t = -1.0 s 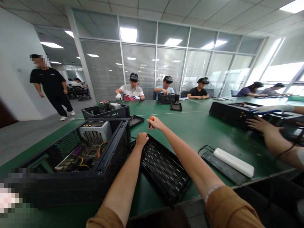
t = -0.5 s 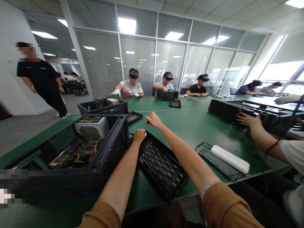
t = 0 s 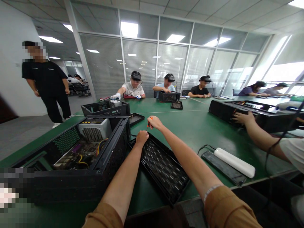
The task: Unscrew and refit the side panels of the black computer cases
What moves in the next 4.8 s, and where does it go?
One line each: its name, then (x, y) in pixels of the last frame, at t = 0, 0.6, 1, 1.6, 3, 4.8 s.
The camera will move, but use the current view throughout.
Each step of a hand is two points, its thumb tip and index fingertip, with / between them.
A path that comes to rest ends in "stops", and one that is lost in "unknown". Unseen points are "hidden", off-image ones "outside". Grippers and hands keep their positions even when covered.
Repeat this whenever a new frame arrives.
orange-handled screwdriver: (150, 124) (150, 123) (150, 120) (151, 119) (182, 192) (138, 133)
black computer case with grey power supply: (76, 155) (76, 155) (76, 155) (76, 155) (88, 153) hidden
black slotted case panel: (162, 166) (163, 166) (162, 166) (163, 165) (160, 159) (139, 114)
left hand: (147, 135)/(147, 135) (147, 135)/(147, 135) (147, 135)/(147, 135) (148, 134)/(148, 135) (26, 164)/(33, 153) unknown
right hand: (148, 120)/(148, 123) (146, 119)/(147, 121) (147, 117)/(149, 121) (147, 117)/(149, 120) (173, 192)/(171, 186) (135, 131)/(137, 131)

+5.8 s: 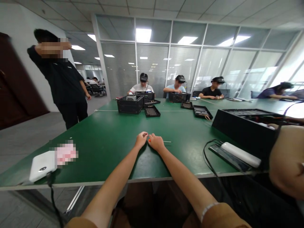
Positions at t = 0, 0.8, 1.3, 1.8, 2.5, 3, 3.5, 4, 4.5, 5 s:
orange-handled screwdriver: (153, 141) (153, 136) (153, 138) (153, 138) (153, 138) (153, 138) (153, 138) (152, 141) (183, 176) hidden
black computer case with orange cables: (249, 130) (249, 130) (249, 130) (249, 130) (249, 130) (249, 130) (249, 130) (249, 130) (208, 118) (189, 117)
left hand: (148, 135)/(149, 135) (148, 131)/(148, 131) (149, 131)/(148, 132) (149, 132)/(148, 132) (148, 132)/(148, 132) (149, 132)/(148, 132) (149, 131)/(148, 132) (150, 129)/(149, 129) (186, 112)/(186, 113) (198, 107)/(198, 108)
right hand: (149, 139)/(151, 138) (149, 136)/(150, 134) (149, 137)/(150, 135) (150, 138)/(151, 137) (149, 138)/(151, 137) (150, 137)/(151, 137) (149, 138)/(151, 138) (148, 142)/(150, 141) (176, 172)/(177, 170) unknown

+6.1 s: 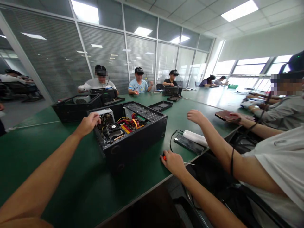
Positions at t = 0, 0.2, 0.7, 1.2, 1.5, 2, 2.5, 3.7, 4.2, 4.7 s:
orange-handled screwdriver: (167, 158) (165, 155) (144, 149) (151, 120) (148, 116) (131, 133) (121, 139) (118, 177) (127, 150) (130, 114)
black computer case with orange cables: (131, 133) (121, 137) (79, 154) (65, 145) (70, 141) (58, 142) (40, 145) (47, 141) stops
black solid case panel: (161, 106) (161, 106) (161, 106) (161, 106) (146, 106) (146, 122) (148, 138) (131, 160) (131, 171) (135, 169)
left hand: (101, 117)/(102, 117) (88, 120)/(88, 122) (54, 137)/(54, 139) (27, 154)/(32, 156) outside/(3, 150) outside (48, 150)/(51, 145) (66, 140)/(67, 137) (123, 133)/(124, 133) (126, 133)/(128, 134)
right hand: (161, 158)/(165, 158) (160, 153)/(164, 151) (134, 152)/(138, 143) (147, 123)/(148, 123) (144, 118)/(144, 117) (126, 139)/(128, 136) (115, 145)/(118, 142) (115, 180)/(119, 177) (125, 155)/(125, 152) (128, 112)/(129, 112)

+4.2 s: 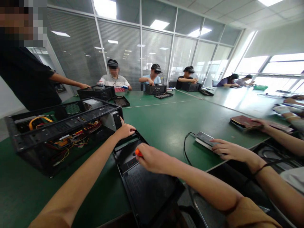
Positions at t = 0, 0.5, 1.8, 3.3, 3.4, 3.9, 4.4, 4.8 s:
orange-handled screwdriver: (140, 153) (143, 113) (136, 116) (137, 114) (136, 114) (140, 120) outside (148, 187)
black computer case with orange cables: (67, 133) (67, 133) (67, 133) (67, 133) (67, 133) (67, 133) (71, 132) (77, 123)
black solid case panel: (145, 177) (146, 173) (146, 175) (146, 174) (146, 174) (144, 176) (135, 189) (128, 158)
left hand: (135, 132)/(136, 131) (137, 132)/(139, 132) (137, 133)/(138, 133) (136, 133)/(136, 135) (136, 133)/(137, 134) (133, 133)/(135, 133) outside (19, 133)/(23, 129)
right hand: (138, 157)/(138, 154) (142, 112)/(142, 111) (134, 115)/(134, 114) (134, 113)/(136, 116) (133, 113)/(135, 116) (135, 122)/(138, 120) outside/(154, 224) (142, 190)/(147, 186)

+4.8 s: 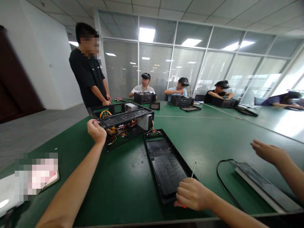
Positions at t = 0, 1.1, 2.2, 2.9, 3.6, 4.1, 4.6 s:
orange-handled screwdriver: (185, 201) (157, 131) (166, 130) (157, 157) stops
black computer case with orange cables: (123, 122) (132, 106) stops
black solid case panel: (167, 163) (154, 121) (157, 119) stops
left hand: (95, 123)/(96, 120) (122, 109)/(122, 108) (129, 122)/(129, 122) (149, 150)/(149, 147) (151, 151)/(152, 152) (152, 152)/(152, 153) (153, 155)/(154, 156)
right hand: (178, 202)/(183, 199) (154, 134)/(157, 132) (159, 130)/(161, 130) (154, 158)/(153, 157) stops

